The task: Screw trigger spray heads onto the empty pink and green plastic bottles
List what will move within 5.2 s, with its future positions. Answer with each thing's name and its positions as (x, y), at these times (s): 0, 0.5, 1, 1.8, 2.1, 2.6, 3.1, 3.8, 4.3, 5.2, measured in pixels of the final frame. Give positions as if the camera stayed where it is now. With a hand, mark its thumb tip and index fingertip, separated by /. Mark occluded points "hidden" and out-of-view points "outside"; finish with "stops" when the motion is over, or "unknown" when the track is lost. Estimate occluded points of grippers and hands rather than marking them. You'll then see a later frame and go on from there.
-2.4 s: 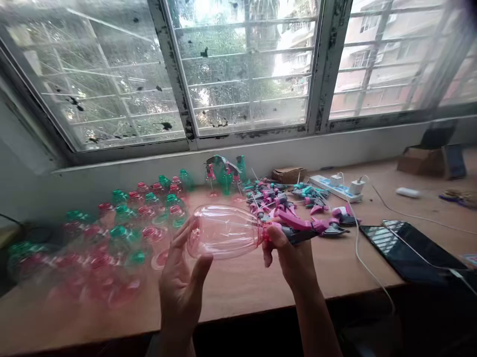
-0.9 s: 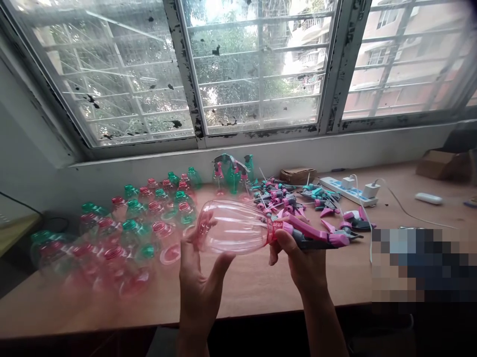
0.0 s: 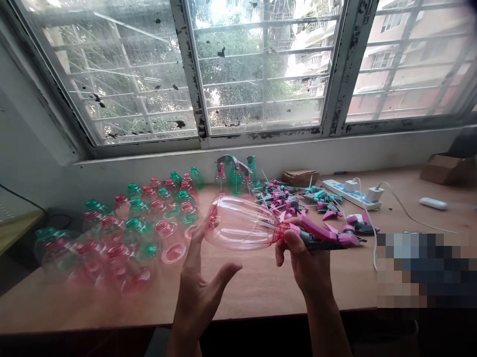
clear pink plastic bottle: (241, 222) (242, 221) (240, 222) (243, 227) (242, 231) (243, 234) (248, 226) (242, 231) (242, 233) (247, 228)
pink and gray trigger spray head: (316, 236) (317, 232) (313, 230) (317, 233) (321, 235) (323, 236) (324, 229) (324, 237) (326, 236) (331, 234)
left hand: (236, 252)/(214, 219) (233, 251)/(213, 220) (230, 249)/(213, 220) (222, 251)/(216, 229) (217, 252)/(214, 234) (230, 255)/(217, 237) (229, 253)/(218, 224) (227, 255)/(215, 237) (226, 257)/(214, 241) (221, 254)/(213, 232)
right hand: (285, 229)/(285, 232) (290, 222)/(286, 224) (283, 222)/(279, 229) (288, 225)/(279, 238) (288, 227)/(282, 233) (290, 225)/(284, 230) (294, 221)/(288, 231) (287, 225)/(289, 228) unknown

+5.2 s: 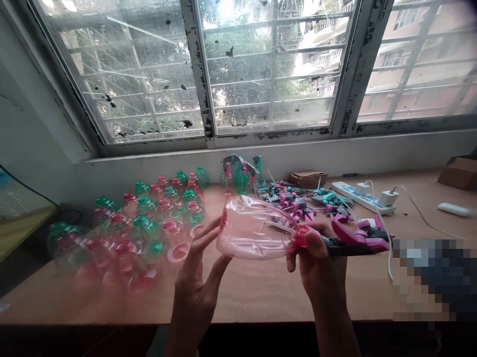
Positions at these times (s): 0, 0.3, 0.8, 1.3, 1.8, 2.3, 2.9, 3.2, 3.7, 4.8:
clear pink plastic bottle: (256, 229) (244, 236) (251, 237) (253, 237) (257, 233) (256, 232) (259, 235) (262, 228) (259, 224) (254, 229)
pink and gray trigger spray head: (347, 239) (332, 257) (341, 250) (340, 247) (346, 240) (338, 233) (342, 233) (343, 231) (342, 233) (340, 239)
left hand: (228, 255)/(221, 232) (223, 251)/(217, 240) (233, 263)/(222, 242) (228, 252)/(226, 237) (239, 263)/(227, 237) (242, 253)/(230, 228) (232, 248)/(231, 243) (235, 252)/(232, 229) (239, 250)/(227, 229) (245, 256)/(224, 219)
right hand: (306, 230)/(299, 236) (287, 241)/(294, 237) (300, 235)/(301, 239) (300, 237)/(299, 238) (306, 231)/(300, 232) (302, 227)/(298, 234) (309, 225)/(302, 227) (307, 225)/(301, 228) (304, 225)/(298, 226) (303, 234)/(297, 236)

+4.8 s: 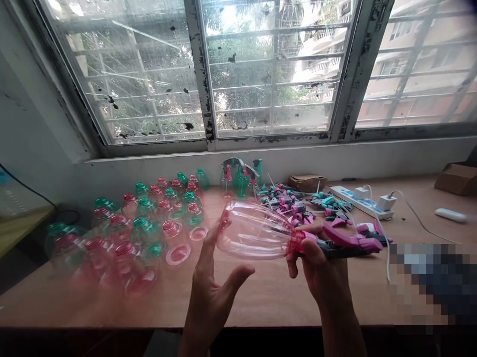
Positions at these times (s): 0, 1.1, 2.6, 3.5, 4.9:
clear pink plastic bottle: (255, 231) (258, 238) (236, 251) (237, 261) (231, 191)
pink and gray trigger spray head: (341, 243) (348, 258) (292, 244) (295, 225) (230, 172)
left hand: (246, 258)/(225, 221) (243, 265)/(225, 232) (200, 245)/(216, 218) (231, 273)/(205, 251) (215, 217)/(202, 206)
right hand: (303, 237)/(298, 240) (304, 249)/(302, 243) (268, 256)/(267, 263) (279, 236)/(290, 264) (246, 188)/(250, 184)

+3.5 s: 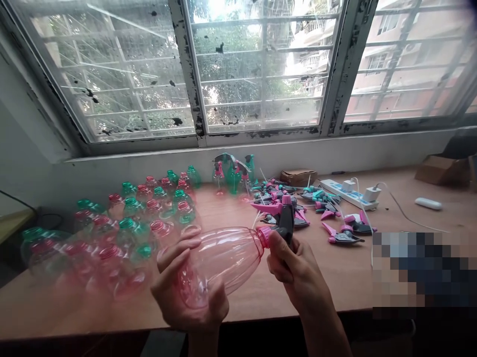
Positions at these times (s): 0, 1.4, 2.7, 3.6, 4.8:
clear pink plastic bottle: (220, 263) (215, 187) stops
pink and gray trigger spray head: (282, 221) (215, 168) stops
clear pink plastic bottle: hidden (185, 220) (219, 240) (232, 239) (228, 229)
pink and gray trigger spray head: (270, 220) (270, 220) (265, 230) (295, 230) (289, 243)
left hand: (217, 273)/(190, 252) (205, 216)/(191, 204) (229, 248)/(209, 228) (243, 265)/(192, 214) (224, 255)/(199, 223)
right hand: (267, 232)/(279, 259) (236, 185)/(241, 180) (268, 231)/(268, 239) (287, 235)/(287, 237) (263, 247)/(271, 232)

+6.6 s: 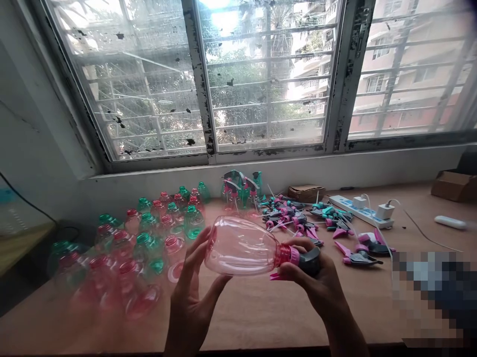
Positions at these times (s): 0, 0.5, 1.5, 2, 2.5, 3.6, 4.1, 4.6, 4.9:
clear pink plastic bottle: (241, 247) (241, 247) (237, 251) (235, 254) (235, 254) (244, 245) (250, 247) (256, 250) (250, 252)
pink and gray trigger spray head: (303, 262) (304, 263) (300, 268) (300, 272) (299, 271) (304, 265) (310, 263) (318, 264) (314, 269)
left hand: (228, 276)/(209, 243) (233, 279)/(210, 246) (230, 276)/(209, 244) (228, 280)/(208, 242) (228, 275)/(207, 241) (227, 261)/(219, 234) (241, 268)/(222, 235) (245, 276)/(225, 242) (240, 276)/(222, 244)
right hand: (277, 266)/(280, 251) (278, 267)/(282, 253) (272, 275)/(278, 259) (272, 278)/(279, 260) (272, 277)/(280, 259) (280, 268)/(283, 254) (288, 263)/(290, 250) (297, 265)/(295, 252) (288, 274)/(294, 255)

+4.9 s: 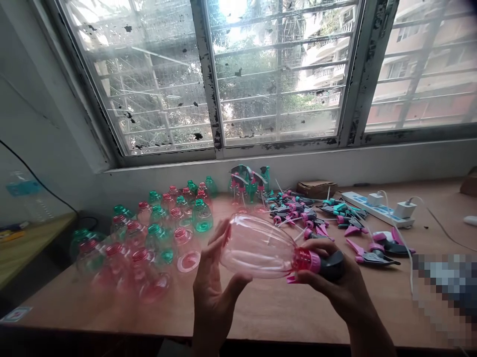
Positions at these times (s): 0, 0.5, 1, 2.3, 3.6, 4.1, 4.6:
clear pink plastic bottle: (258, 246) (260, 244) (259, 239) (253, 236) stops
pink and gray trigger spray head: (325, 266) (323, 261) (319, 258) (314, 255) (309, 254) (310, 254) (306, 256)
left hand: (247, 269)/(229, 237) (246, 264)/(232, 240) (247, 265)/(230, 232) (247, 259)/(226, 227) (242, 256)/(225, 226) (246, 259)/(228, 227) (242, 262)/(223, 231)
right hand: (296, 269)/(303, 251) (300, 262)/(301, 248) (296, 257)/(297, 246) (290, 255)/(292, 245) (287, 253)/(287, 246) (288, 252)/(289, 245) (284, 255)/(285, 246)

